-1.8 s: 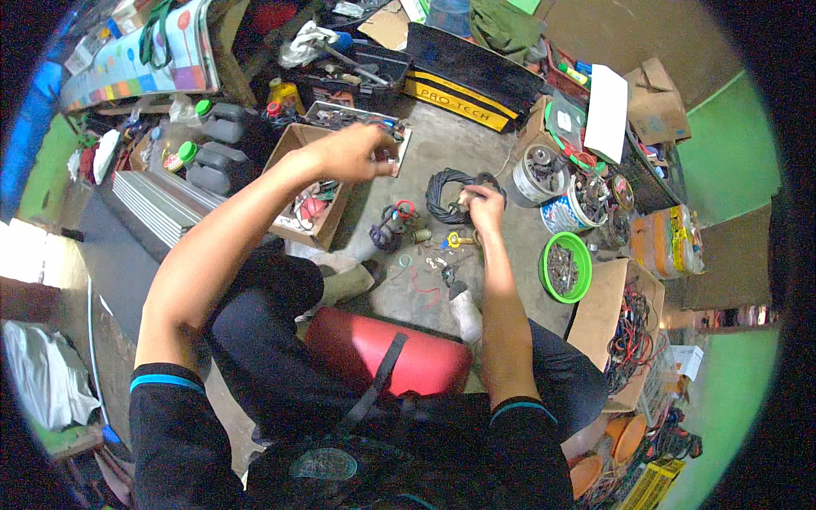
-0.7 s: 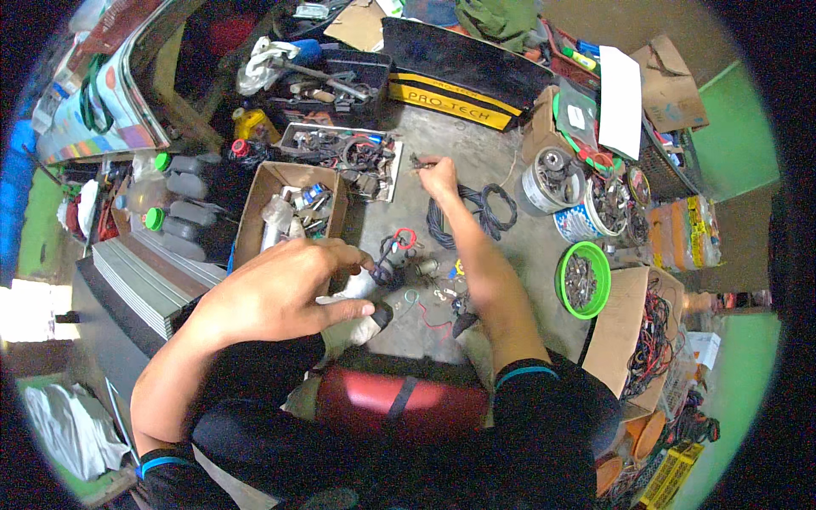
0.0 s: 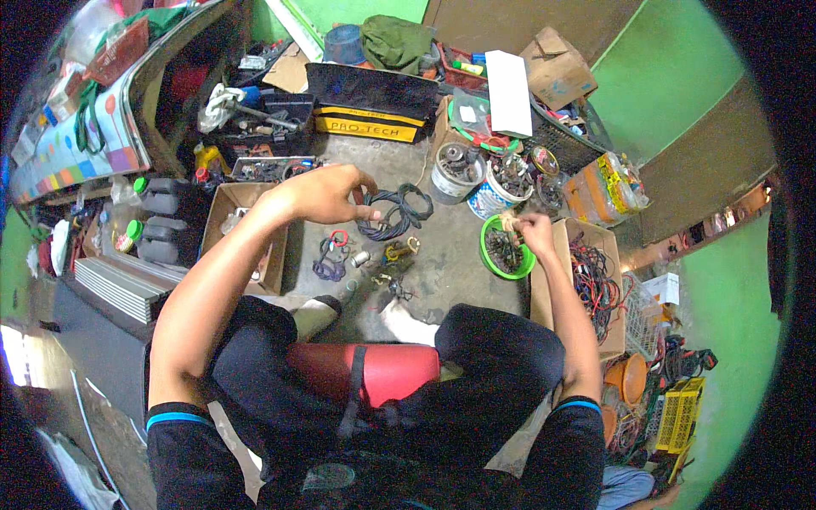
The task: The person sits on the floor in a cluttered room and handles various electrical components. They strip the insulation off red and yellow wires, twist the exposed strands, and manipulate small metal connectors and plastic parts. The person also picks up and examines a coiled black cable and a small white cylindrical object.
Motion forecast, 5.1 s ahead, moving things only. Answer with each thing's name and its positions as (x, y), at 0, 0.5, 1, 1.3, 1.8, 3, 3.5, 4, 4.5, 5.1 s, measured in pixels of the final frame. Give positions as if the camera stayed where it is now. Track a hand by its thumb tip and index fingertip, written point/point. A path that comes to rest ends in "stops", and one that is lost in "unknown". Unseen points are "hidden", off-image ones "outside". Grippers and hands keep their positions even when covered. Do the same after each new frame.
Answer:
flat gray metal plate: hidden hidden hidden (372, 250) hidden (365, 280) (358, 252) (365, 261) stops
small blue connector: (384, 260) (384, 260) (384, 260) (384, 260) (384, 260) (388, 260) (405, 267) hidden hidden (449, 212)
small brass-colored scrap part: (510, 226) (463, 178) (452, 172) hidden hidden hidden hidden hidden hidden hidden
beige ring clamp: (413, 244) (413, 244) (413, 244) (411, 249) (407, 259) hidden hidden hidden (400, 249) (417, 254)
left hand: (377, 218)/(369, 194) (343, 203)/(340, 200) (341, 250)/(342, 250) (347, 264)/(344, 256) (365, 258)/(360, 256) (354, 282)/(353, 279) (348, 256)/(347, 252) (356, 266)/(354, 262) stops
right hand: (516, 225)/(512, 225) (465, 180)/(467, 179) (455, 177)/(453, 175) (411, 248)/(407, 238) (406, 262)/(403, 251) (393, 264)/(390, 259) (401, 274)/(396, 268) (392, 271)/(392, 266) (401, 257)/(397, 251) (450, 204)/(448, 205)

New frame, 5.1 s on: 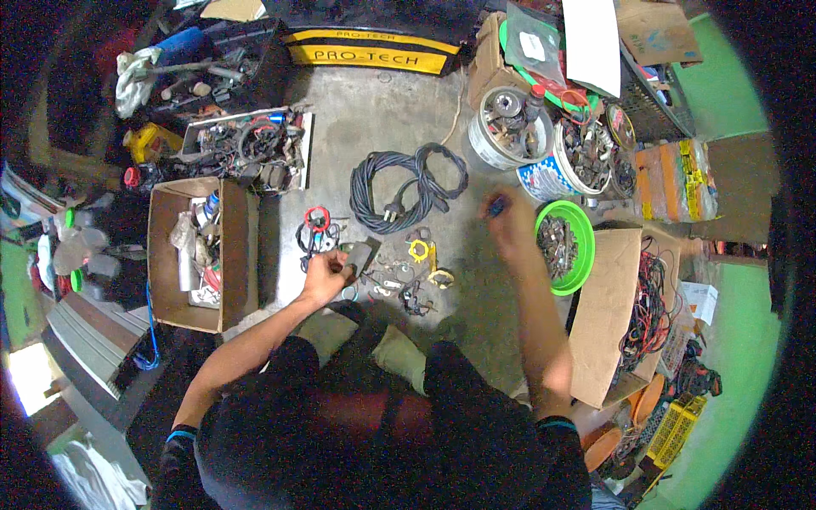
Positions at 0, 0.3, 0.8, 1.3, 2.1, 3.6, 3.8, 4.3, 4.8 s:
flat gray metal plate: (362, 255) (363, 253) (418, 236) (537, 139) (534, 136) (534, 136) (534, 136) (534, 136) hidden
thin dark metal strip: hidden hidden hidden hidden (371, 272) (380, 265) (395, 268) (465, 228) hidden
left hand: (349, 268)/(346, 261) (350, 264)/(350, 257) (389, 254)/(391, 245) (375, 269)/(378, 264) (354, 266)/(365, 253) (373, 274)/(378, 272) (386, 285)/(388, 278) (390, 278)/(389, 281) (379, 280)/(380, 285)
right hand: (499, 189)/(495, 189) (558, 134)/(546, 134) (429, 228)/(429, 226) (551, 120)/(566, 111) (428, 280)/(431, 267) (407, 280)/(407, 271) (418, 268)/(409, 255) (470, 205)/(462, 203) (535, 145)/(529, 134)

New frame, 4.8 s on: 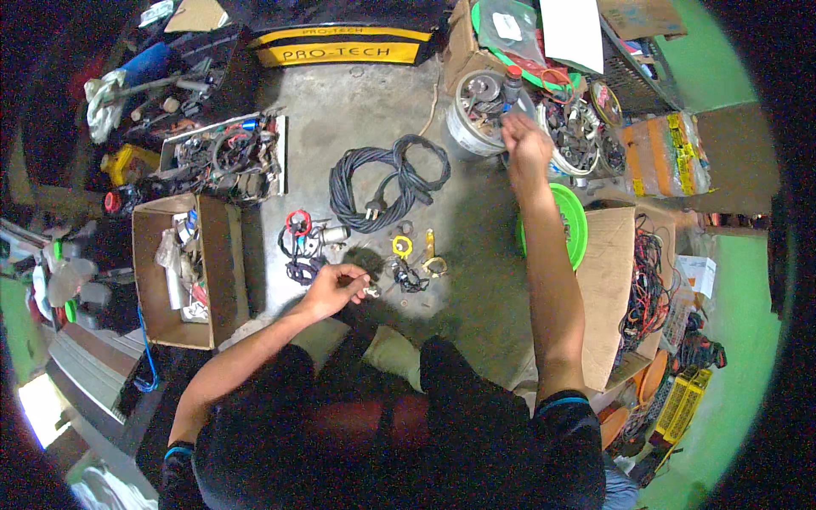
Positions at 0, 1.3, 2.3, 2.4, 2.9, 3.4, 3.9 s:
small black wire tangle: (407, 275) (396, 286) (377, 287) stops
left hand: (366, 280)/(368, 284) (345, 285)/(346, 278) (375, 272)/(374, 271) (370, 270)/(370, 269) (360, 269)/(362, 252) (360, 265)/(360, 260) (360, 267)/(357, 266)
right hand: (516, 127)/(509, 116) (405, 267)/(407, 257) (392, 270)/(391, 267) (401, 261)/(401, 255) (392, 259)/(394, 253) (387, 248)/(388, 242) (394, 249)/(393, 243)

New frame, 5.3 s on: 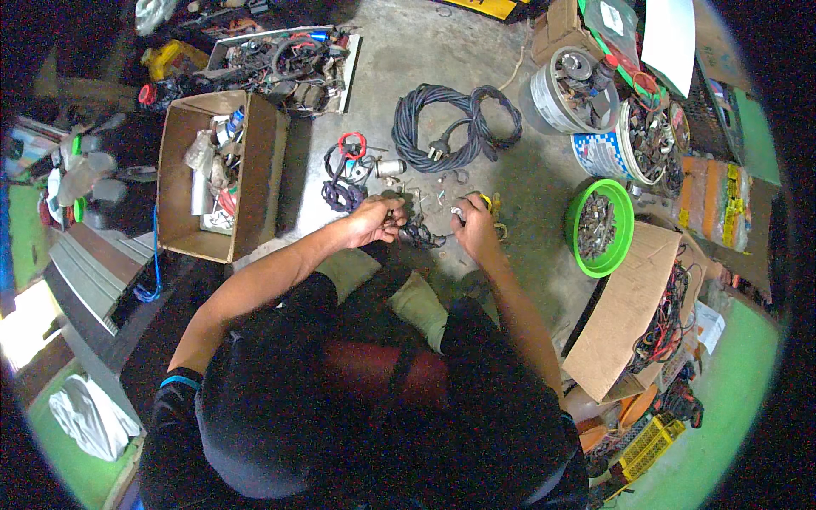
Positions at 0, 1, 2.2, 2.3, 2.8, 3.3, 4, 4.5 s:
left hand: (402, 199)/(397, 214) (403, 189)/(424, 205) (397, 185)/(415, 200) (398, 185)/(416, 200) (406, 189)/(423, 204) stops
right hand: (458, 218)/(458, 205) (425, 214)/(430, 207) (457, 225)/(457, 219) (454, 224)/(455, 219) (472, 226)/(476, 218) (466, 245)/(469, 237) (443, 261)/(444, 249) (444, 261)/(445, 252)

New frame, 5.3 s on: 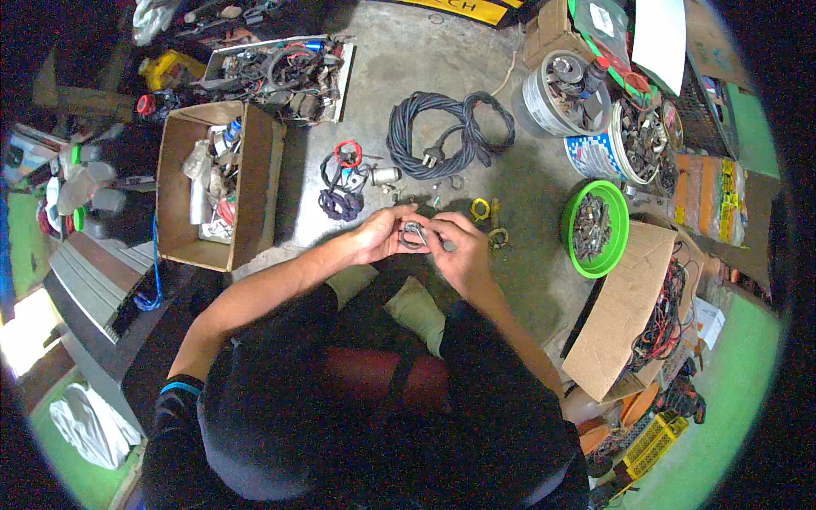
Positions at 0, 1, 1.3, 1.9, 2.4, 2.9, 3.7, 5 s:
left hand: (413, 206)/(428, 222) (556, 59)/(558, 82) (439, 64)/(453, 79) (366, 226)/(376, 209) (375, 232)/(383, 210) (389, 217)/(396, 200) (375, 219)/(370, 218) (429, 223)/(428, 225)
right hand: (429, 234)/(431, 225) (484, 240)/(485, 231) (481, 238)/(481, 232) (444, 197)/(444, 186) (444, 210)/(441, 200) (441, 212)/(441, 207) (429, 216)/(429, 211) (443, 224)/(442, 227)

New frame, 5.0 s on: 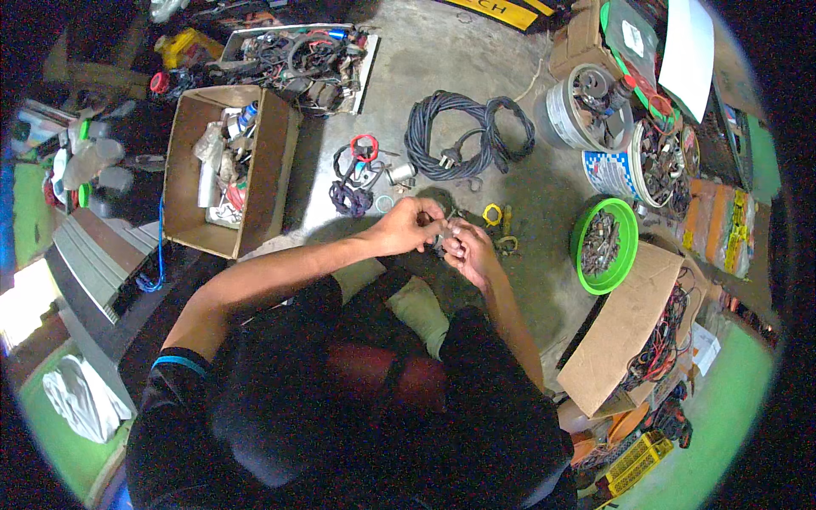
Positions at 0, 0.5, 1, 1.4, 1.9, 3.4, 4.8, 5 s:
left hand: (441, 225)/(439, 226) (444, 239)/(444, 237) (445, 248)/(437, 246) (415, 228)/(411, 231) (395, 214)/(382, 216) (404, 208)/(413, 200) (420, 212)/(413, 210) (411, 205)/(412, 203)
right hand: (454, 227)/(453, 230) (464, 231)/(458, 228) (462, 224)/(456, 222) (487, 224)/(486, 235) (455, 228)/(455, 229) (457, 229)/(456, 219) (608, 248)/(611, 234) (597, 252)/(603, 237)

